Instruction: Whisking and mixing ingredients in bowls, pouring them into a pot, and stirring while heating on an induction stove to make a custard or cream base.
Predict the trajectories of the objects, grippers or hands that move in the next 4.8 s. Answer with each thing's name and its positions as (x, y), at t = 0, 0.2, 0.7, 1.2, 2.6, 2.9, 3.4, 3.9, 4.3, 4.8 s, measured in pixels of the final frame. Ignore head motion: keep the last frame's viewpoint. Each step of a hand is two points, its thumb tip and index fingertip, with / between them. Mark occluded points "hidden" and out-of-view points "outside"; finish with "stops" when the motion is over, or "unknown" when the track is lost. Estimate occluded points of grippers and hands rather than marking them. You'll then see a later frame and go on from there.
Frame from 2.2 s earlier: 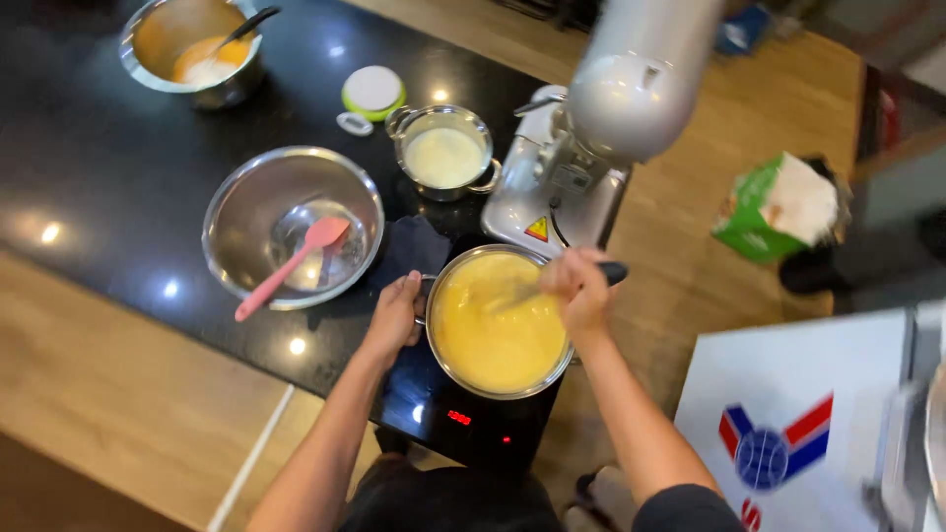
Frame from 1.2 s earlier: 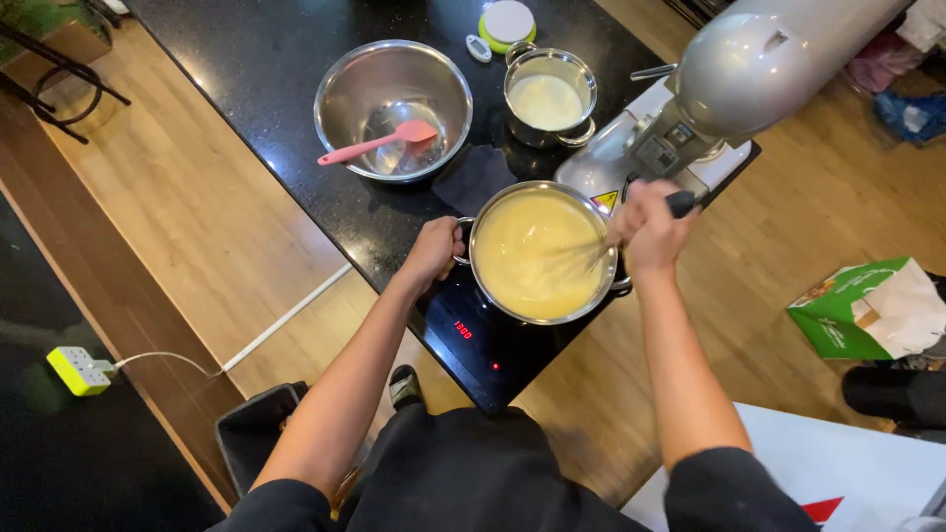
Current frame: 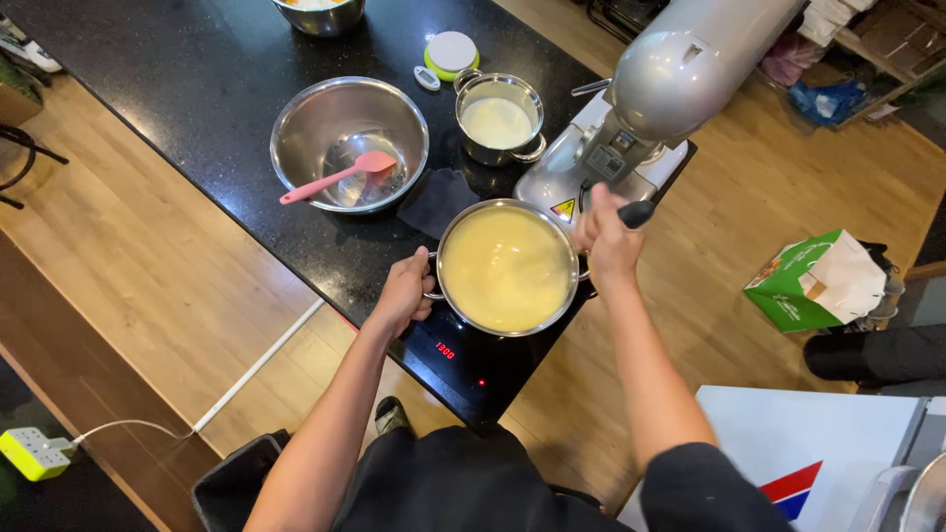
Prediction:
wire whisk with black handle: (584, 248) (563, 262) (553, 255) (547, 254) (575, 254) (578, 249) (574, 251) (563, 257) (557, 237) (579, 241)
right hand: (583, 196)/(591, 237) (574, 204)/(582, 243) (574, 205)/(582, 239) (576, 209)/(581, 229) (569, 208)/(584, 232) (577, 212)/(589, 236) (571, 214)/(581, 232) (566, 214)/(577, 230) (584, 202)/(596, 231) (581, 199)/(599, 231)

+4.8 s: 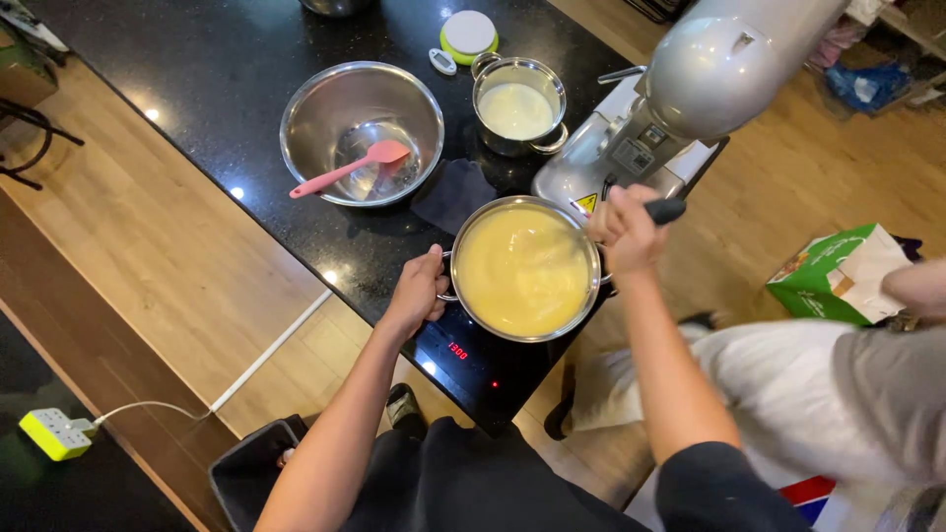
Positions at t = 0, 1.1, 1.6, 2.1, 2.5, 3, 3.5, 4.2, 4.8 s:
wire whisk with black handle: (602, 241) (607, 239) (592, 246) (571, 250) (597, 240) (583, 252) (565, 252) (601, 234) (590, 228)
right hand: (605, 196)/(624, 230) (609, 193)/(628, 227) (593, 205)/(605, 230) (581, 203)/(601, 235) (593, 197)/(611, 230) (584, 207)/(606, 237) (593, 207)/(602, 235) (606, 192)/(617, 229) (612, 187)/(628, 222)

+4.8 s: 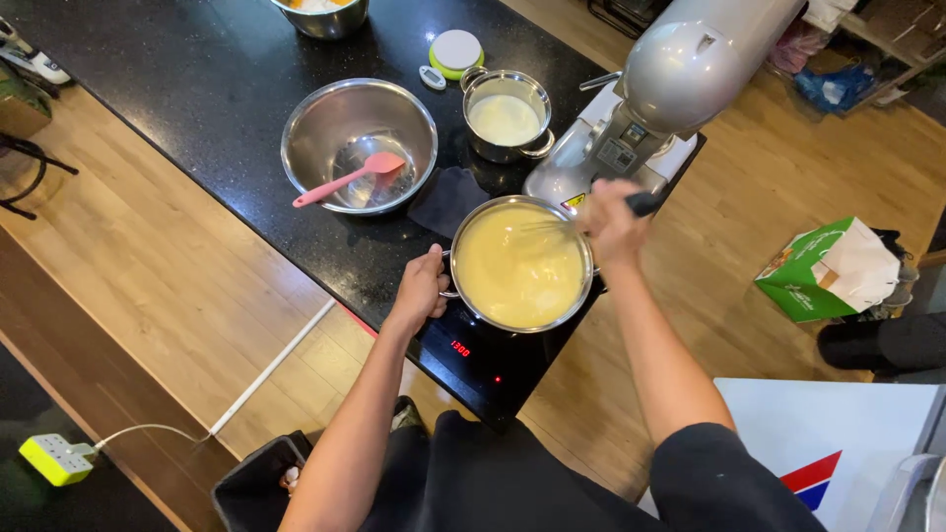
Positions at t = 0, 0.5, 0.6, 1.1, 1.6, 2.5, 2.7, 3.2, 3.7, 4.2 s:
wire whisk with black handle: (581, 223) (596, 229) (574, 236) (603, 237) (568, 250) (576, 252) (568, 242) (582, 230) (593, 240) (572, 254)
right hand: (600, 183)/(617, 216) (594, 188)/(606, 214) (608, 189)/(611, 209) (624, 176)/(625, 213) (596, 209)/(598, 227) (578, 203)/(592, 230) (594, 199)/(601, 227) (596, 194)/(608, 227) (590, 205)/(604, 231) (577, 202)/(597, 230)

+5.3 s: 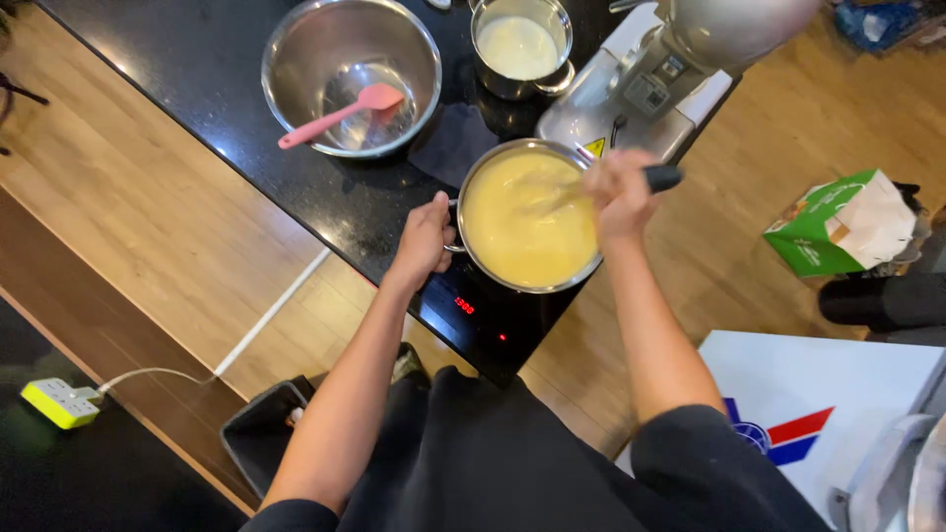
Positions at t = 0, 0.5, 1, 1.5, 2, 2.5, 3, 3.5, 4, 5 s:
wire whisk with black handle: (590, 191) (617, 185) (603, 202) (583, 206) (609, 185) (608, 198) (587, 213) (588, 195) (611, 191) (583, 202)
right hand: (632, 149)/(640, 179) (618, 145)/(635, 180) (606, 161)/(627, 186) (611, 159)/(622, 187) (618, 147)/(636, 180) (602, 159)/(621, 189) (598, 165)/(619, 195) (618, 161)/(628, 189) (614, 156)/(631, 191) (611, 162)/(620, 190)

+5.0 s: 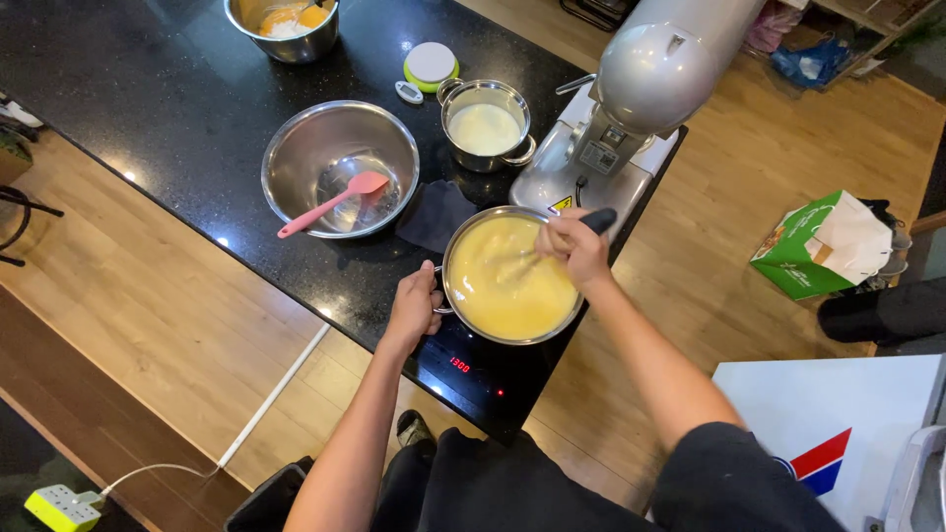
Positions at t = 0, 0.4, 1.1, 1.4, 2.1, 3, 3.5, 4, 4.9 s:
wire whisk with black handle: (550, 250) (574, 249) (569, 235) (566, 238) (563, 264) (568, 265) (574, 270) (545, 281) (547, 270)
steel pot of yellow custard: (513, 275) (515, 277) (512, 278) (514, 280) (524, 291) (523, 296) (509, 293) (507, 286) (515, 275)
left hand: (427, 261)/(433, 288) (428, 262)/(432, 290) (427, 264)/(431, 290) (427, 283)/(435, 311) (541, 400)/(534, 411) (527, 193)/(514, 206) (479, 197)/(465, 229) (456, 213)/(441, 235) (455, 204)/(449, 226)
right hand: (569, 213)/(581, 236) (563, 215)/(589, 241) (567, 206)/(582, 232) (575, 208)/(591, 237) (589, 230)/(599, 248) (606, 243)/(610, 267) (587, 242)/(592, 274) (569, 250)/(576, 278) (578, 243)/(581, 273)

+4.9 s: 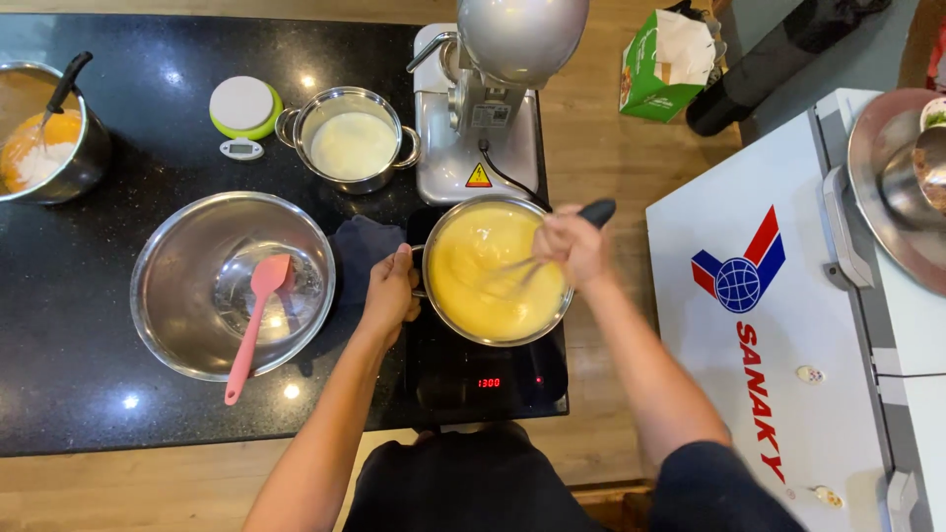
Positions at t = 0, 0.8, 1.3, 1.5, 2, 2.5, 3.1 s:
wire whisk with black handle: (544, 257) (549, 235) (567, 237) (547, 256) (541, 241) (569, 237) (569, 233)
right hand: (559, 216)/(575, 240) (577, 200)/(592, 225) (562, 201)/(585, 228) (556, 212)/(575, 236) (575, 209)/(589, 228) (565, 204)/(584, 227) (569, 203)/(587, 228)

